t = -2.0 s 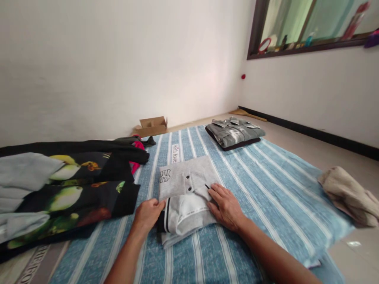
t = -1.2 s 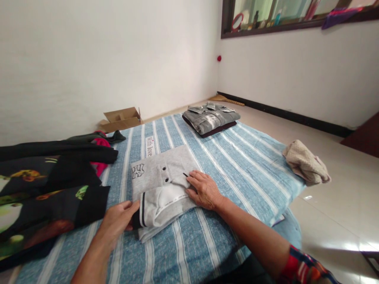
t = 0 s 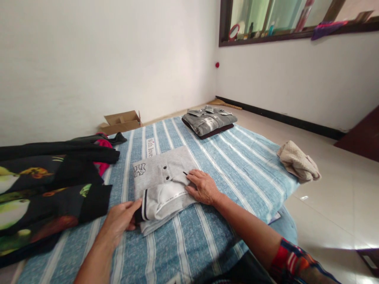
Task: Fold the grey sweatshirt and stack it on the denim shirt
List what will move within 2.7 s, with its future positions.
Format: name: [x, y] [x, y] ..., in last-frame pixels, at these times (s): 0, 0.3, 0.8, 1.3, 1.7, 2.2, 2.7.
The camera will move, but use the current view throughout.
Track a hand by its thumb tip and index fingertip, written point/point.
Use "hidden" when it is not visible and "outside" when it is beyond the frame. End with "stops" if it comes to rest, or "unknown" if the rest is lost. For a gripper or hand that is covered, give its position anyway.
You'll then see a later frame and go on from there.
grey collared sweatshirt with buttons: [166, 185] [165, 185] [167, 188] [168, 189] [170, 190] stops
left hand: [144, 200]/[142, 210] [148, 207]/[144, 213] [147, 206]/[144, 218] [146, 210]/[144, 221] [128, 201]/[129, 205] [153, 185]/[150, 175] [154, 183]/[147, 177]
right hand: [186, 188]/[184, 180] [187, 189]/[185, 179] [188, 192]/[185, 182] [189, 193]/[185, 184] [189, 195]/[187, 185] [190, 196]/[188, 186] [190, 198]/[188, 187]

